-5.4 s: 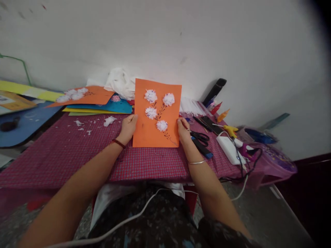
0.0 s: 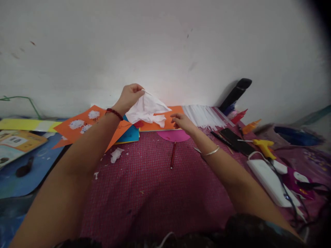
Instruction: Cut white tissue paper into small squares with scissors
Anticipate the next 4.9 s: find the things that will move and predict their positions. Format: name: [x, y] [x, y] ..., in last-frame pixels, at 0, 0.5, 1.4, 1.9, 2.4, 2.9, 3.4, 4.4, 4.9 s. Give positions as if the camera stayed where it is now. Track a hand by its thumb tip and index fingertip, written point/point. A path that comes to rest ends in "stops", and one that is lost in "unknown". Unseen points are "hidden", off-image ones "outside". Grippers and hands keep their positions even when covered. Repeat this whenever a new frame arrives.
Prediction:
large crumpled white tissue sheet: [147, 110] [132, 104] [132, 107] [124, 109] stops
small white tissue piece: [159, 121] [149, 118] [173, 120] [174, 136] [176, 170] [167, 162] [166, 164] hidden hidden
left hand: [143, 93]/[143, 93] [119, 83]/[113, 81] [130, 91]/[130, 90] [178, 141]/[175, 137] [166, 165]/[169, 158] [161, 164]/[159, 157] [151, 157]/[150, 159] outside/[240, 233] outside/[229, 226]
right hand: [173, 120]/[169, 118] [154, 122]/[153, 116] [174, 125]/[177, 129] [174, 146]/[172, 141] [176, 169]/[174, 158] [176, 161]/[179, 156] [180, 160]/[183, 158] [194, 214]/[177, 202] [220, 223]/[197, 200]

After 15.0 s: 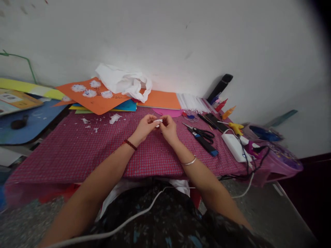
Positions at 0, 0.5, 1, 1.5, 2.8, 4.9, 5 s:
small white tissue piece: [158, 123] [157, 121] [158, 122] [159, 124] [157, 124] [162, 123] [165, 128]
right hand: [160, 121]/[161, 119] [162, 124]/[162, 120] [161, 119]/[163, 123] [161, 121]/[163, 125] [161, 118]/[165, 122] [174, 113]/[173, 119] [177, 112]/[176, 117]

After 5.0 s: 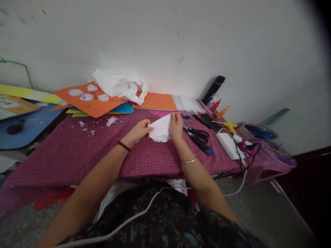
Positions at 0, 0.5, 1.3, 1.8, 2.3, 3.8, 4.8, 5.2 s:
small white tissue piece: [161, 129] [160, 129] [154, 122] [156, 134] [158, 129] [156, 143] [157, 130] [158, 129]
left hand: [152, 127]/[150, 125] [157, 125]/[154, 121] [150, 119]/[148, 119] [152, 125]/[151, 126] [151, 118]/[147, 117] [158, 127]/[158, 125] [151, 117]/[147, 119] [150, 118]/[148, 120]
right hand: [172, 113]/[171, 118] [167, 116]/[166, 119] [168, 115]/[168, 120] [162, 118]/[165, 121] [166, 116]/[168, 120] [157, 123]/[160, 128] [170, 115]/[170, 121] [169, 116]/[168, 122]

